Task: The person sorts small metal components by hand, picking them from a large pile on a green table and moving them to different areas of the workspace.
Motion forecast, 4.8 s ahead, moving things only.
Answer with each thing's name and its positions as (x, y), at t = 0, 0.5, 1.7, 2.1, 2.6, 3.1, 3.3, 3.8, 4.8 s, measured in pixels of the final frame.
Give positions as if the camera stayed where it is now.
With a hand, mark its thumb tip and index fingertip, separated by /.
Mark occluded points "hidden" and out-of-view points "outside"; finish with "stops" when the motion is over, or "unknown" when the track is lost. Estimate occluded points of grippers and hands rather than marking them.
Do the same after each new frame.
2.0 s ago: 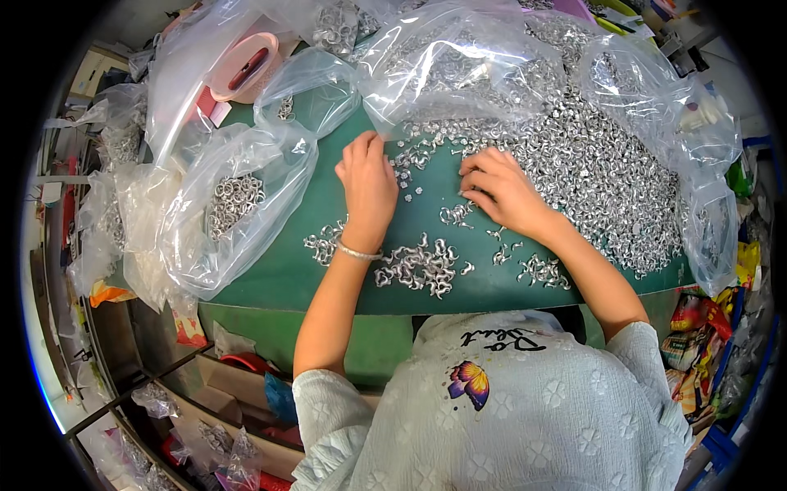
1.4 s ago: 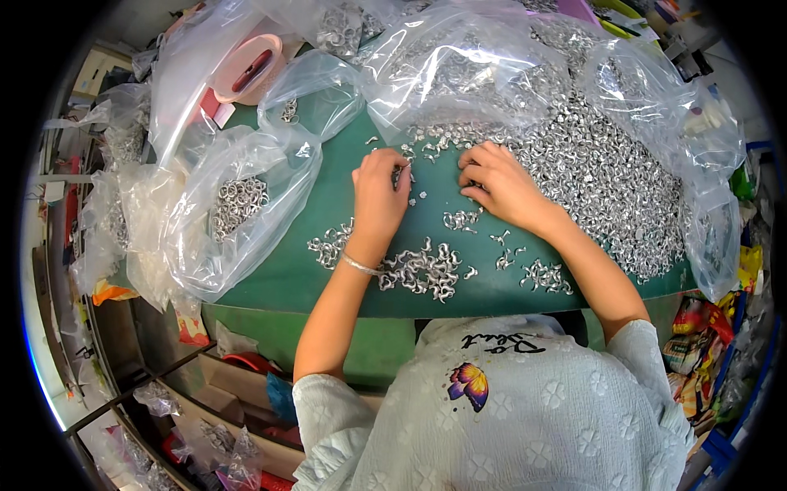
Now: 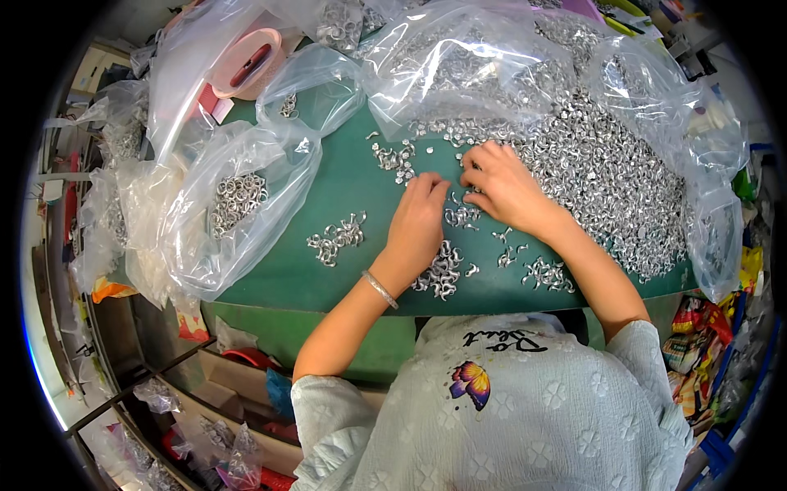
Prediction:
left hand: (434, 209)/(451, 190) (403, 180)/(402, 164) (369, 225)/(361, 208) (379, 187)/(370, 172) (373, 163)/(370, 154) (384, 176)/(386, 170) (394, 182)/(397, 174) (380, 185)/(380, 174) (447, 224)/(445, 195)
right hand: (470, 197)/(471, 186) (427, 180)/(431, 171) (413, 173)/(408, 164) (418, 175)/(425, 169) (444, 167)/(441, 163) (448, 164)/(439, 151) (435, 176)/(424, 158) (458, 191)/(451, 176) (484, 207)/(477, 196)

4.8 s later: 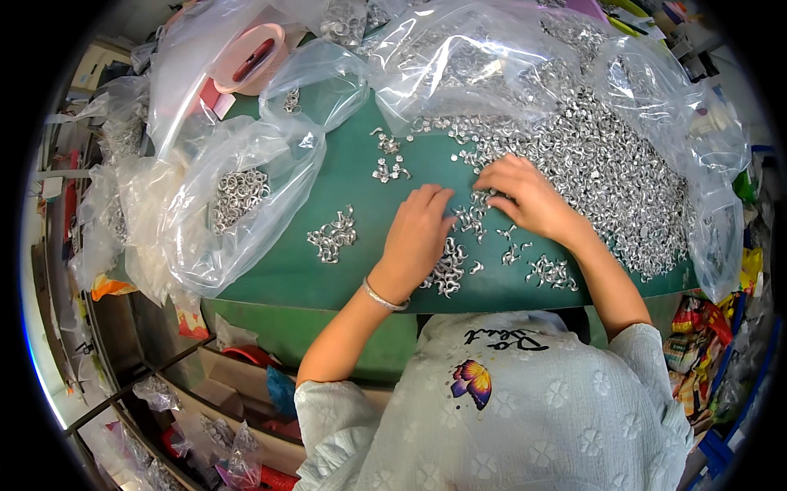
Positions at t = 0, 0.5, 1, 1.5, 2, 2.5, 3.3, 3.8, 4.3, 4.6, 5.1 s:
left hand: (451, 221)/(450, 192) (463, 218)/(471, 186) (450, 215)/(456, 204) (460, 216)/(460, 206) (459, 212)/(462, 203) (438, 206)/(440, 200) (374, 234)/(369, 217) (398, 231)/(400, 218) (466, 212)/(480, 191) (463, 210)/(474, 192) (479, 227)/(478, 202)
right hand: (489, 204)/(481, 193) (510, 203)/(505, 192) (517, 211)/(522, 204) (511, 202)/(507, 194) (501, 205)/(498, 195) (506, 201)/(504, 196) (473, 201)/(461, 187) (519, 232)/(521, 225) (518, 212)/(517, 203) (489, 204)/(490, 199) (477, 210)/(478, 204)

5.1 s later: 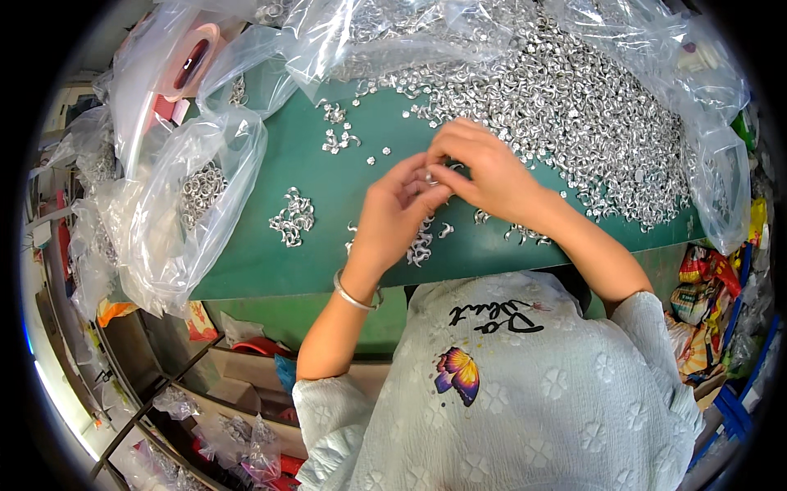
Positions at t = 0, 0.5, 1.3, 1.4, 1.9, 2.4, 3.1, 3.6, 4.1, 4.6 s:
bunch of small silver metal pieces: (445, 178) (445, 178) (445, 178) (445, 178) (445, 178) (445, 178) (445, 178) (446, 184) (490, 211) (515, 220)
left hand: (443, 187)/(440, 159) (290, 225)/(282, 209) (431, 190)/(439, 155) (432, 190)/(439, 156) (422, 190)/(433, 178) (323, 201)/(308, 189) (381, 165)/(380, 140) (395, 163)/(396, 143) (465, 200)/(471, 173) (472, 227)/(467, 192)
right hand: (437, 167)/(438, 161) (465, 166)/(468, 159) (469, 177)/(472, 169) (460, 179)/(464, 171) (451, 171)/(445, 164) (481, 171)/(475, 157) (449, 119)/(455, 109) (461, 177)/(437, 169) (507, 204)/(483, 189) (519, 204)/(502, 185)

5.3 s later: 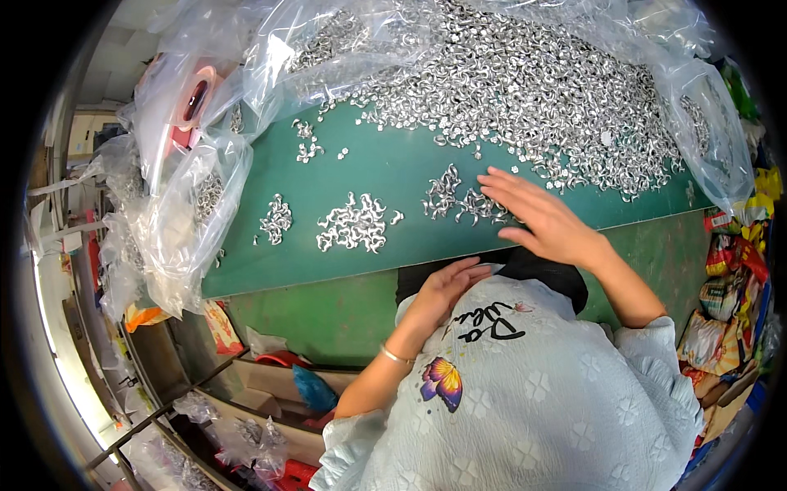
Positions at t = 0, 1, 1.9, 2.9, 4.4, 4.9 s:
bunch of large curved silver metal pieces: (354, 223) (354, 223) (354, 223) (354, 223) (334, 233) (343, 243)
bunch of small silver metal pieces: (467, 200) hidden (400, 279) (479, 111) hidden hidden
left hand: (468, 274)/(479, 260) (464, 251)/(493, 250) (400, 245)/(402, 265) (466, 90)/(485, 81) (395, 267)/(433, 268) (383, 241)/(440, 246)
right hand: (503, 235)/(484, 190) (478, 295)/(458, 284) (529, 184)/(523, 187) (523, 198)/(521, 191) (368, 251)/(331, 208) (339, 246)/(330, 247)

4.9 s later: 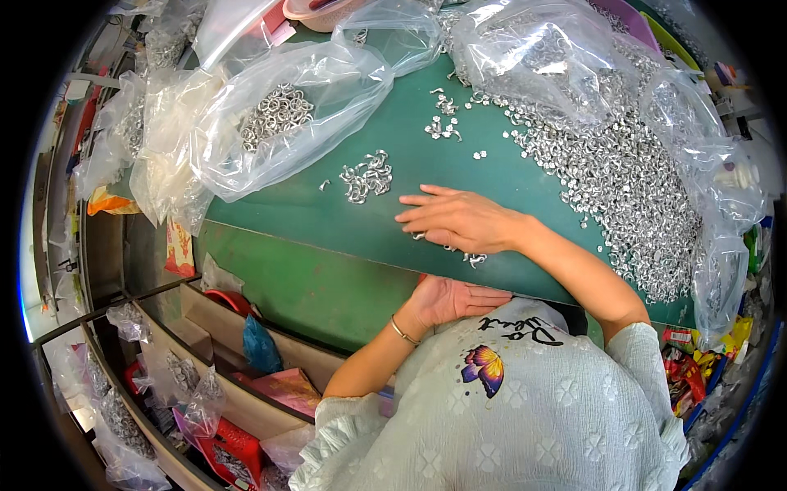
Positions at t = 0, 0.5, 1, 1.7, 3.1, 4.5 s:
bunch of large curved silver metal pieces: (453, 243) (465, 252) (468, 271) (464, 274) (465, 312) (569, 220)
left hand: (450, 247)/(501, 274) (459, 246)/(514, 279) (462, 250)/(505, 264) (469, 256)/(504, 266) (468, 281)/(483, 294) (554, 182)/(565, 194)
right hand: (428, 239)/(409, 231) (467, 281)/(441, 256) (467, 297)/(444, 263) (499, 324)/(485, 285) (515, 281)/(501, 278) (554, 261)/(541, 254)

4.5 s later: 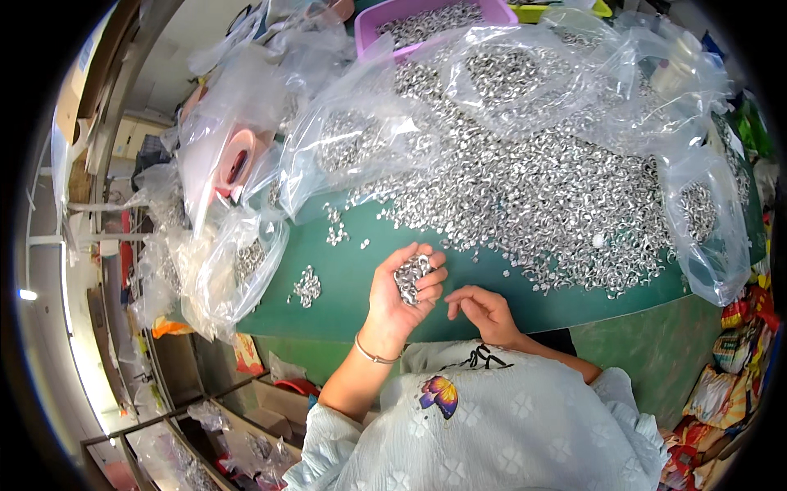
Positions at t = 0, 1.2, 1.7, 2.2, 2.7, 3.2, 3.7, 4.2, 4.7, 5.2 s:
bunch of large curved silver metal pieces: (412, 279) (696, 218) hidden hidden hidden hidden hidden hidden hidden hidden
small bunch of silver metal hooks: (306, 287) (306, 287) (306, 287) (318, 278) (322, 285) (322, 302) (351, 344) (393, 348) (384, 373) (404, 287)
left hand: (412, 243)/(423, 249) (701, 184)/(700, 191) (473, 274)/(486, 262) (311, 287)/(294, 273) (320, 334)/(325, 323) (363, 322)/(403, 323) (364, 329)/(387, 327) (391, 333)/(415, 334) (381, 353)/(406, 360) (392, 263)/(419, 250)
right hand: (460, 302)/(445, 301) (589, 271)/(599, 262) (594, 276)/(594, 264) (371, 290)/(356, 271) (320, 258)/(310, 241) (328, 307)/(318, 298) (374, 377)/(355, 369) (372, 309)/(353, 262) (427, 302)/(405, 250) (492, 284)/(485, 245)

